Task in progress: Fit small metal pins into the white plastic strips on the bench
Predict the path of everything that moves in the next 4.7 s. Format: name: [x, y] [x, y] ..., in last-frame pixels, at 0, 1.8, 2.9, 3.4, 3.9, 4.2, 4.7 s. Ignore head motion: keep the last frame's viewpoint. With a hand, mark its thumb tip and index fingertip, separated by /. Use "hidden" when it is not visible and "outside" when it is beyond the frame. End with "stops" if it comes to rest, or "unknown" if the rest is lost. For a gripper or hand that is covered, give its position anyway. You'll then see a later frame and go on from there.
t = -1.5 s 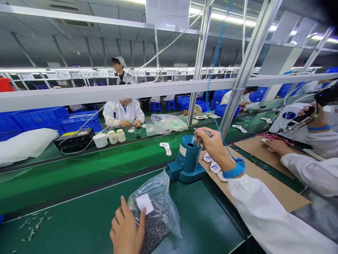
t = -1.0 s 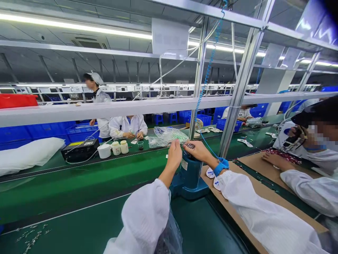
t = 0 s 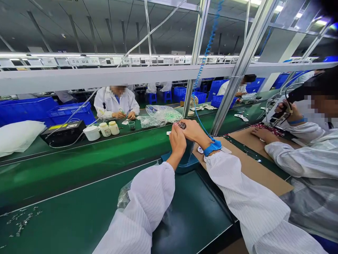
handful of small metal pins: [182, 126] [184, 126] [187, 131] [184, 131] hidden hidden hidden
right hand: [175, 126]/[178, 128] [179, 125]/[179, 129] [184, 118]/[182, 128] [201, 123]/[199, 127] [214, 187]/[207, 185] [215, 186]/[208, 187] [215, 190]/[204, 188]

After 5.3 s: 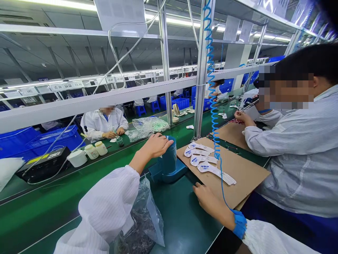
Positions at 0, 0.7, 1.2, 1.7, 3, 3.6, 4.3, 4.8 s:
clear plastic bag of metal pins: [144, 222] [144, 222] [144, 222] [134, 234] [140, 222] [140, 222] [143, 221] [164, 225]
left hand: [173, 141]/[168, 147] [170, 159]/[170, 155] [128, 226]/[134, 218] outside/[107, 244] outside outside outside outside
right hand: [202, 197]/[195, 195] [172, 192]/[172, 185] [131, 216]/[132, 211] [145, 214]/[146, 194] [153, 209]/[147, 205] [151, 208]/[148, 204] [150, 205]/[156, 185] [172, 198]/[175, 198]

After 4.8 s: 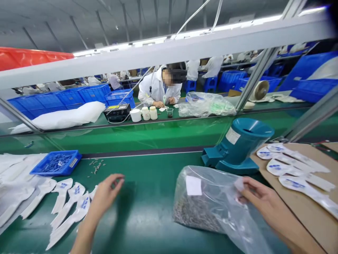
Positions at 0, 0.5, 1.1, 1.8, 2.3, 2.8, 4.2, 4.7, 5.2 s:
clear plastic bag of metal pins: [207, 201] [240, 205] stops
left hand: [122, 181]/[124, 180] [121, 149]/[121, 146] [219, 152]/[225, 145] [282, 118]/[275, 109] [277, 123]/[267, 128] [280, 121]/[269, 126] unknown
right hand: [236, 188]/[238, 190] [287, 179]/[276, 173] [248, 161]/[242, 159] unknown

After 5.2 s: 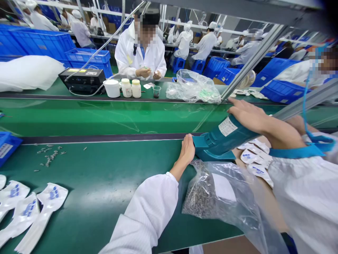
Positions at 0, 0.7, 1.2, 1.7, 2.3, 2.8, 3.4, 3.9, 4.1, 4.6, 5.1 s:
left hand: [190, 136]/[192, 134] [189, 137]/[190, 134] [203, 134]/[201, 129] [210, 138]/[209, 131] [201, 136]/[204, 137] [200, 136]/[204, 138] [199, 137]/[200, 134] stops

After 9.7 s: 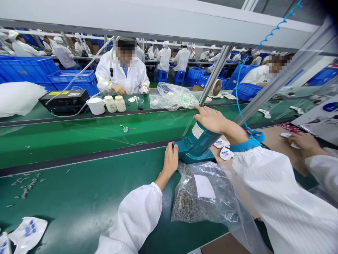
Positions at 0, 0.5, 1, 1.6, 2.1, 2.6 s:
left hand: [175, 145]/[178, 146] [177, 145]/[177, 139] [193, 145]/[190, 137] [192, 144]/[191, 137] [184, 146]/[178, 137] [180, 146]/[177, 147]

